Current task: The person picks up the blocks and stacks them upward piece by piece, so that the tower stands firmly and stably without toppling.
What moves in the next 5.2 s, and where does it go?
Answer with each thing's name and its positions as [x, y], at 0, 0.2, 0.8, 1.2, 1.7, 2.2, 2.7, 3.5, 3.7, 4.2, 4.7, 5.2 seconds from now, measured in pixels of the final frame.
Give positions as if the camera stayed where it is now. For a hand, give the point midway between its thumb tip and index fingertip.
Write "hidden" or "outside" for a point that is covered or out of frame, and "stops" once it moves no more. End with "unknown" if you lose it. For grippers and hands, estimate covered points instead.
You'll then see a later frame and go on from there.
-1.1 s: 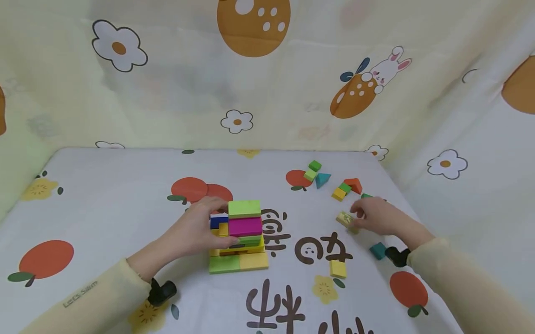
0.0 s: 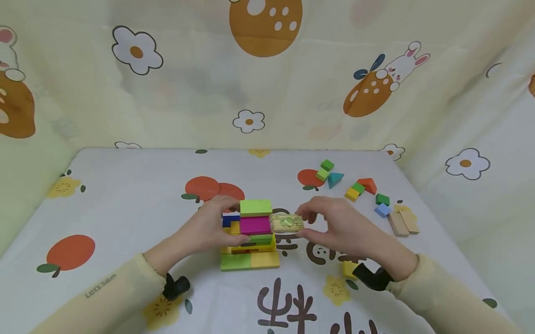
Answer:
wooden block with green print: [287, 224] [264, 225] [258, 223] [258, 222] [256, 221] [257, 221] [257, 222] [260, 226] [260, 226] [271, 333] [270, 320] [270, 320]
right hand: [308, 225] [286, 225] [278, 221] [268, 215] [266, 216] [267, 216] [266, 218] [297, 203] [305, 220] [272, 315] [279, 290] [270, 204]

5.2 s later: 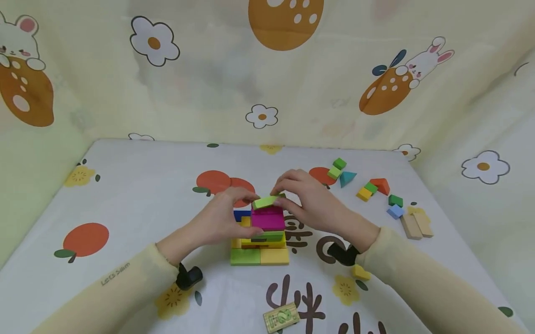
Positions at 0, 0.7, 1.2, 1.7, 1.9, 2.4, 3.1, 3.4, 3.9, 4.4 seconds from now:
wooden block with green print: [282, 318] [282, 318] [281, 317] [279, 249] [274, 224] [272, 219] stops
right hand: [284, 201] [281, 206] [297, 310] [300, 251] [297, 228] [293, 220] [282, 212] stops

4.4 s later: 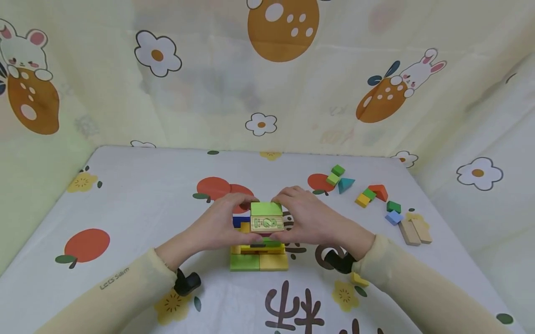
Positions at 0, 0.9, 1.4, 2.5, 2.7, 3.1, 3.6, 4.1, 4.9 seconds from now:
yellow-orange cube: [362, 200] [362, 200] [360, 200] [264, 207] [262, 207] stops
right hand: [280, 219] [336, 172] [368, 200] [278, 207] [274, 209] [273, 209] [273, 209] [275, 206] [375, 194]

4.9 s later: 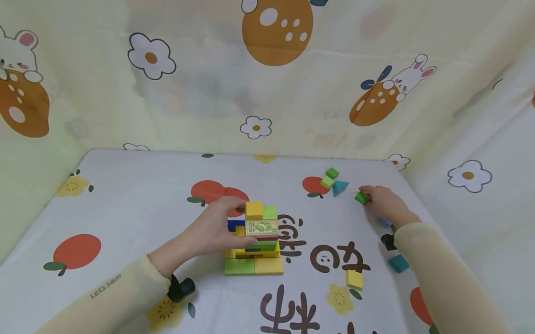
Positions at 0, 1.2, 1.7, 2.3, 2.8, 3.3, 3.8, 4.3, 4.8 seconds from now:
green cube: [363, 198] [272, 208] stops
right hand: [369, 196] [288, 209] [283, 212] [270, 212] [268, 212] [269, 213] [269, 211] [341, 160] [333, 184]

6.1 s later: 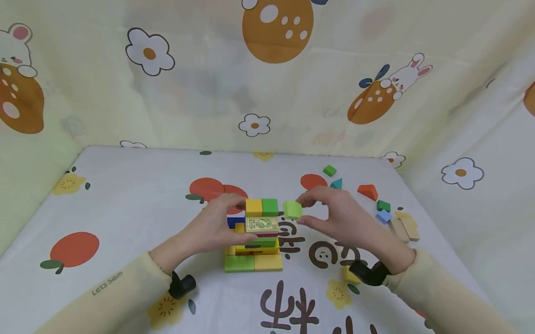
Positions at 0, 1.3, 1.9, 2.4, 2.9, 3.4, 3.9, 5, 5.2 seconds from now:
light green cube: [293, 210] [268, 223] [257, 223] stops
green cube: [329, 171] [329, 171] [329, 171] [329, 171] [329, 171] [329, 171] [329, 170] [304, 226] [304, 225]
right hand: [306, 213] [282, 230] [274, 231] [270, 230] [280, 204] [324, 163] [331, 171] [313, 224] [315, 224]

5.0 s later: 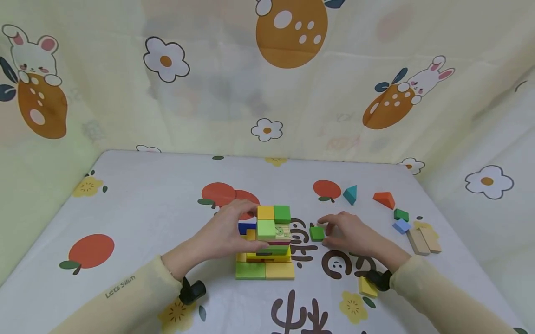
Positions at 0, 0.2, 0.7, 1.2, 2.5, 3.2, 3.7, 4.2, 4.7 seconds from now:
green cube: [317, 234] [317, 233] [297, 230] [290, 230] [283, 229] stops
light blue cube: [401, 225] [401, 225] [401, 225] [401, 225] [401, 225] [401, 225] [401, 225] [397, 228] [358, 240]
right hand: [326, 231] [328, 232] [313, 231] [305, 231] [301, 231] [294, 217] [391, 190] [398, 229] [365, 241]

